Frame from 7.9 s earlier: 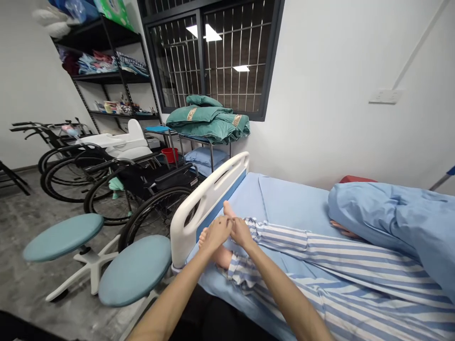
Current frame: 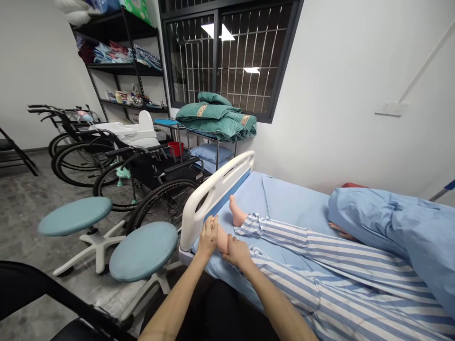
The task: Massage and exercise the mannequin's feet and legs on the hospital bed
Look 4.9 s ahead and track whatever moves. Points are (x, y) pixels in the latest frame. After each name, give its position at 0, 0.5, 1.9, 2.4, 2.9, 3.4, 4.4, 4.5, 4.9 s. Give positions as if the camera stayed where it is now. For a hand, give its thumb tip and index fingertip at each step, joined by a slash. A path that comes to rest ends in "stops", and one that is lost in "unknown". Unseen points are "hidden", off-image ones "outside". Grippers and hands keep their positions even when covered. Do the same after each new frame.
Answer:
left hand: (213, 227)/(216, 217) (213, 225)/(214, 217) (218, 222)/(214, 214) (215, 219)/(215, 222) (222, 222)/(222, 224) (220, 228)/(217, 223) (223, 223)/(222, 225) (222, 223)/(221, 225) (217, 226)/(217, 220)

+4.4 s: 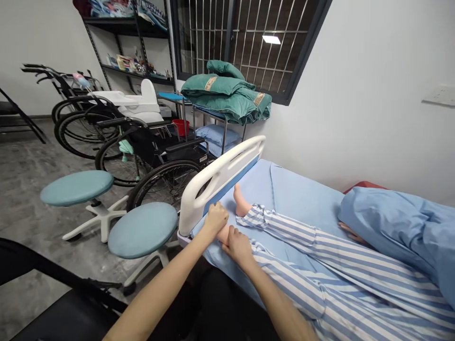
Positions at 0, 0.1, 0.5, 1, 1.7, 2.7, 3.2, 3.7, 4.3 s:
left hand: (226, 213)/(225, 215) (225, 213)/(224, 214) (219, 216)/(220, 209) (220, 203)/(218, 206) (220, 214)/(222, 213) (218, 203)/(215, 206) (223, 214)/(227, 211) (220, 213)/(218, 206) (218, 206)/(211, 209)

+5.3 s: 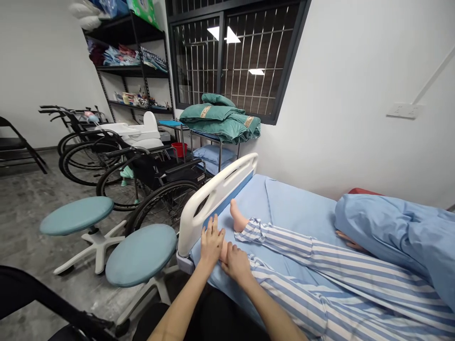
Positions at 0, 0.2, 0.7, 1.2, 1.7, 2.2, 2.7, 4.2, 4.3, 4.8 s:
left hand: (220, 235)/(223, 230) (216, 236)/(216, 227) (215, 225)/(208, 228) (224, 227)/(226, 228) (223, 235)/(222, 228) (220, 234)/(207, 225) (218, 223)/(217, 223) (217, 228)/(212, 228) (220, 225)/(214, 224) (220, 231)/(223, 230)

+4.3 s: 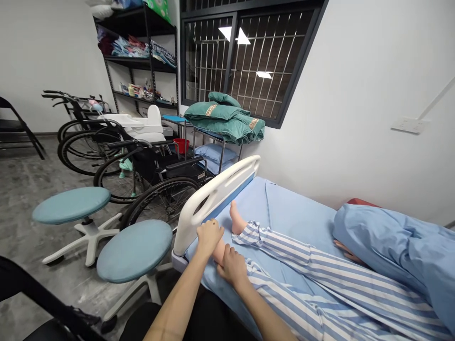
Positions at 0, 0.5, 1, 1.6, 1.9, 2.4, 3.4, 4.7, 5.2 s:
left hand: (219, 226)/(213, 224) (219, 232)/(221, 232) (214, 234)/(215, 225) (215, 227)/(211, 226) (219, 226)/(220, 228) (217, 230)/(218, 228) (216, 223)/(213, 225) (211, 233)/(207, 231) (216, 223)/(215, 224)

